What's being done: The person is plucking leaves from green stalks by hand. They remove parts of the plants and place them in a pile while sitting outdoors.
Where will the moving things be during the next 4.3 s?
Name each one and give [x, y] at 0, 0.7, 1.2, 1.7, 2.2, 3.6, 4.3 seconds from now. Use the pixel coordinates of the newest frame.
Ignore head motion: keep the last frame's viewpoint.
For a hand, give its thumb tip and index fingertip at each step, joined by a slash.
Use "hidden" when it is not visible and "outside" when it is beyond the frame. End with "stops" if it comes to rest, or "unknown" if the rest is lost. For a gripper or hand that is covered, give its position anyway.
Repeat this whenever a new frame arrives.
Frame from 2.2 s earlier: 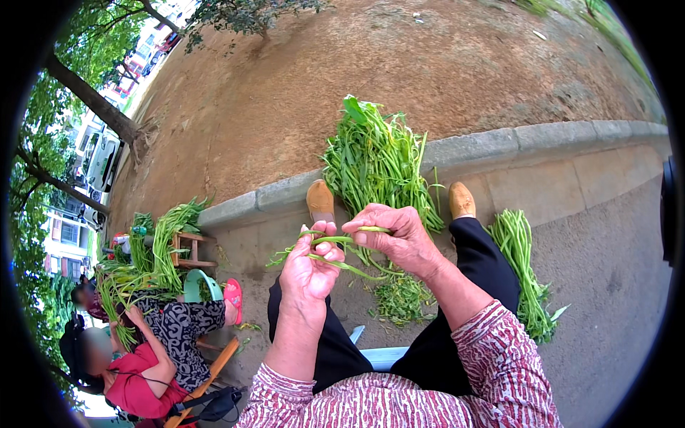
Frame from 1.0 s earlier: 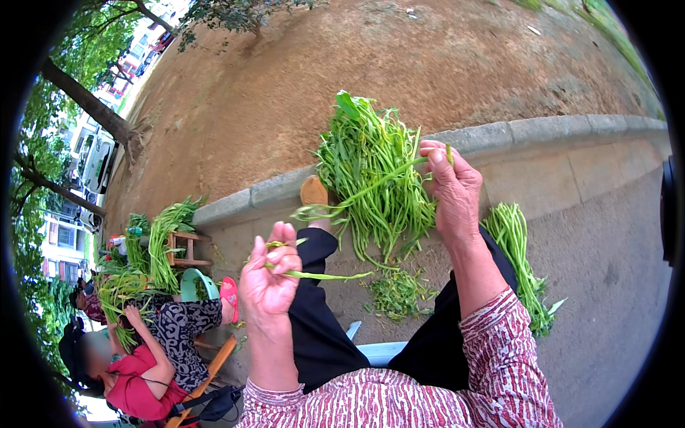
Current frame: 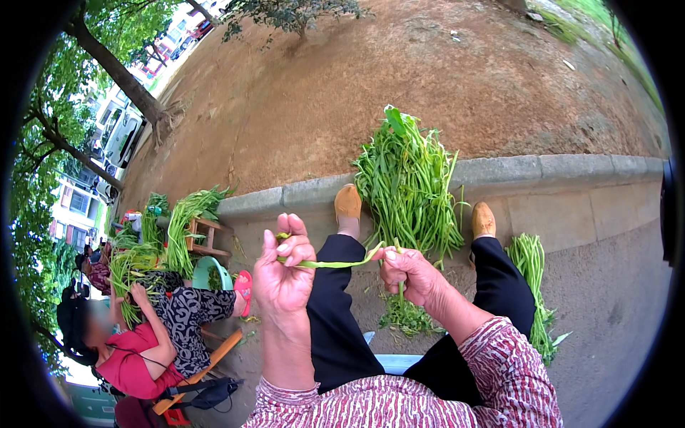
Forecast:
small bunch of green stalks: [326, 263] [394, 267] [391, 258] [375, 275] [377, 274] [370, 285] [353, 279]
left hand: [266, 228]/[283, 215] [382, 314]/[378, 315] [348, 299]/[362, 283] [369, 287]/[373, 283] [370, 285]/[373, 281] [368, 288]/[378, 292] [347, 269]/[353, 266]
right hand: [390, 250]/[374, 258] [402, 239]/[397, 241] [381, 264]/[375, 267] [366, 279]/[368, 287] [384, 276]/[372, 263] [382, 269]/[383, 269] [382, 265]/[382, 271]

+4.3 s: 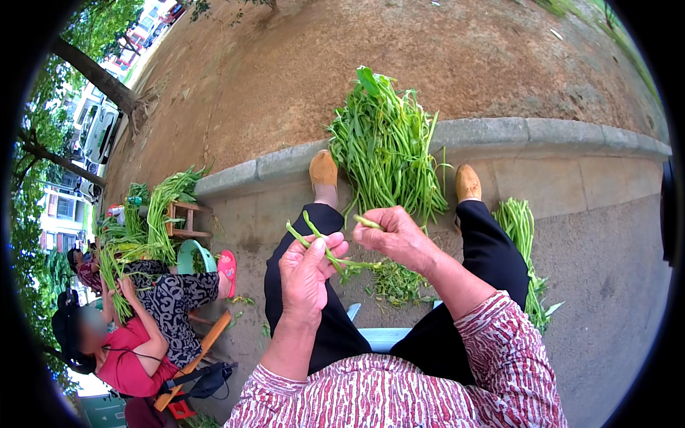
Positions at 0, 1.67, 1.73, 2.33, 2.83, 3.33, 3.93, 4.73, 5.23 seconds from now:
small bunch of green stalks: [325, 250] [331, 255] [332, 256] [373, 250] [322, 259] [346, 268] [333, 266] stops
left hand: [318, 241]/[325, 237] [338, 253]/[332, 246] [346, 255]/[337, 247] [382, 252]/[380, 243] [326, 248]/[335, 246] [363, 271]/[374, 268] [347, 261]/[352, 270] [344, 259]/[352, 266] [341, 256]/[351, 261]
right hand: [355, 234]/[357, 241] [358, 230]/[357, 239] [361, 224]/[359, 232] [371, 217]/[364, 221] [376, 226]/[375, 237] [362, 254]/[364, 264] [374, 251]/[371, 252] [366, 254]/[358, 255] [363, 262]/[364, 269]

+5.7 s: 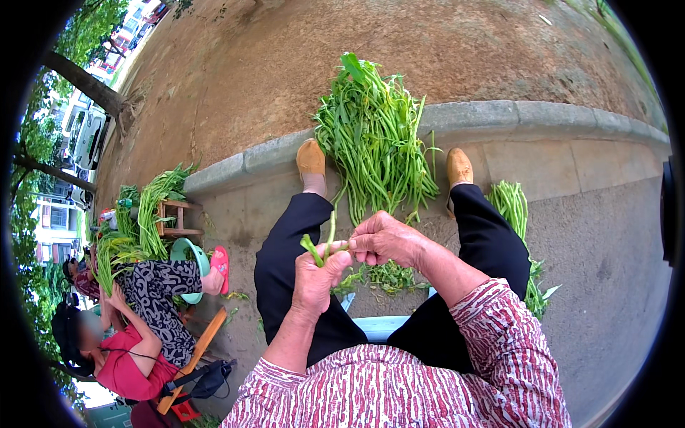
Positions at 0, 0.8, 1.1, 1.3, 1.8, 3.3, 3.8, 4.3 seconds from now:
small bunch of green stalks: [326, 257] [336, 264] [332, 274] [333, 284] [336, 312] [235, 320] [239, 334] [248, 344]
left hand: [345, 251]/[349, 248] [350, 267]/[354, 266] [354, 281]/[357, 264] [357, 296]/[356, 263] [328, 297]/[352, 291] [176, 294]/[184, 284] [198, 318]/[216, 319] [211, 324]/[241, 319]
right hand: [349, 243]/[354, 254] [382, 260]/[376, 255] [358, 273]/[346, 255] [351, 263]/[339, 260] [358, 288]/[348, 281] [337, 340]/[332, 331] [303, 352]/[297, 341] [313, 351]/[315, 356]

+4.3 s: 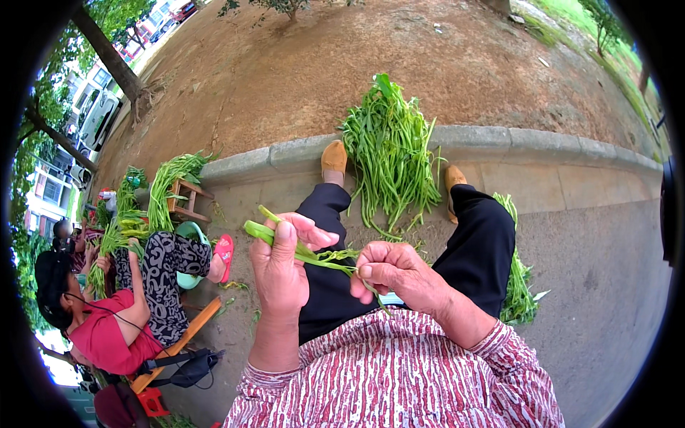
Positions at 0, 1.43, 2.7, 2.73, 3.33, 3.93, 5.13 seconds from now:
small bunch of green stalks: [305, 254] [304, 258] [323, 265] [323, 265] [324, 267] [323, 266] [327, 270]
left hand: [281, 221]/[308, 223] [271, 214]/[288, 217] [303, 223]/[317, 228] [304, 224]/[317, 227] [298, 219]/[315, 224] [301, 221]/[318, 227] [309, 226]/[327, 231]
right hand: [362, 269]/[360, 278] [377, 271]/[371, 273] [374, 278]/[360, 282] [374, 277]/[360, 281] [350, 287]/[343, 285] [364, 279]/[352, 281] [351, 287]/[349, 289]

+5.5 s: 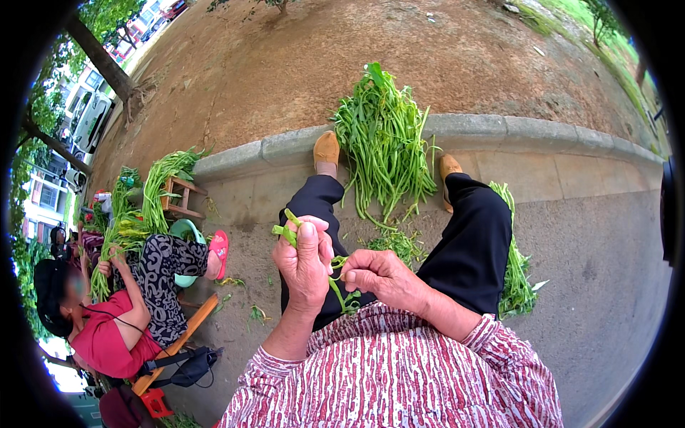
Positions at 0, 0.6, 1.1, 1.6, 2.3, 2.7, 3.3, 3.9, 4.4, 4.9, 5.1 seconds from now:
small bunch of green stalks: [322, 265] [329, 268] [322, 264] [290, 255] [264, 252] [270, 256] [351, 257] [365, 248] [382, 251] [362, 240] [352, 235]
left hand: [304, 223]/[322, 228] [317, 224]/[332, 230] [318, 239]/[327, 234] [244, 225]/[268, 219] [203, 216]/[222, 211] [222, 211]/[244, 210] [376, 263]/[377, 253] [374, 249]/[372, 246] [386, 253]/[382, 251] [370, 243]/[376, 235] [367, 237]/[369, 236]
right hand: [347, 277]/[345, 280] [346, 283]/[345, 282] [346, 277]/[343, 276] [377, 254]/[374, 261] [391, 262]/[379, 260] [403, 238]/[400, 228] [382, 259]/[372, 238] [385, 254]/[378, 245] [409, 233]/[405, 237] [411, 266]/[404, 260] [408, 274]/[400, 257]

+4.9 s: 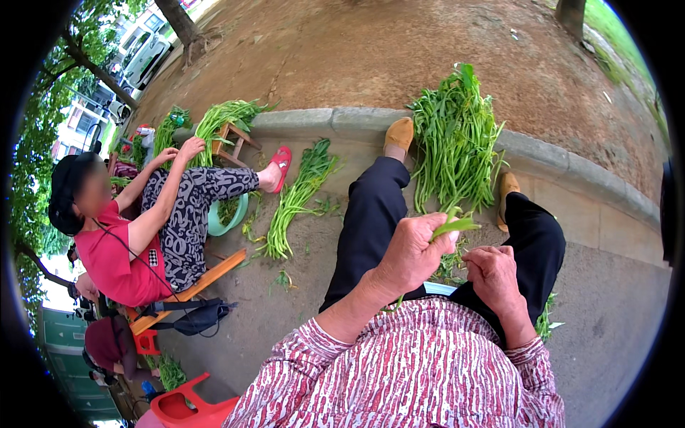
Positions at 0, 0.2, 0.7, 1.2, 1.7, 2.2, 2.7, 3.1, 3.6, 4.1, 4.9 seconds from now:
small bunch of green stalks: [445, 230] [438, 222] [457, 239] [458, 243] [367, 219] [366, 218] [369, 229] [372, 230] [371, 230] [397, 234] [407, 235]
left hand: [454, 235]/[459, 229] [454, 228]/[452, 228] [461, 244]/[461, 237] [464, 250]/[473, 239] [383, 179]/[399, 179] [338, 170]/[370, 168] [366, 181]/[396, 186] [370, 183]/[402, 186] [378, 189]/[406, 194] [425, 211]/[441, 219] [439, 221]/[453, 224]
right hand: [471, 268]/[466, 261] [466, 276]/[463, 257] [464, 261]/[459, 257] [470, 245]/[461, 249] [464, 259]/[460, 251] [446, 262]/[444, 252] [408, 267]/[411, 261] [410, 263]/[414, 255] [415, 262]/[421, 259] [431, 268]/[428, 259] [462, 276]/[462, 277]

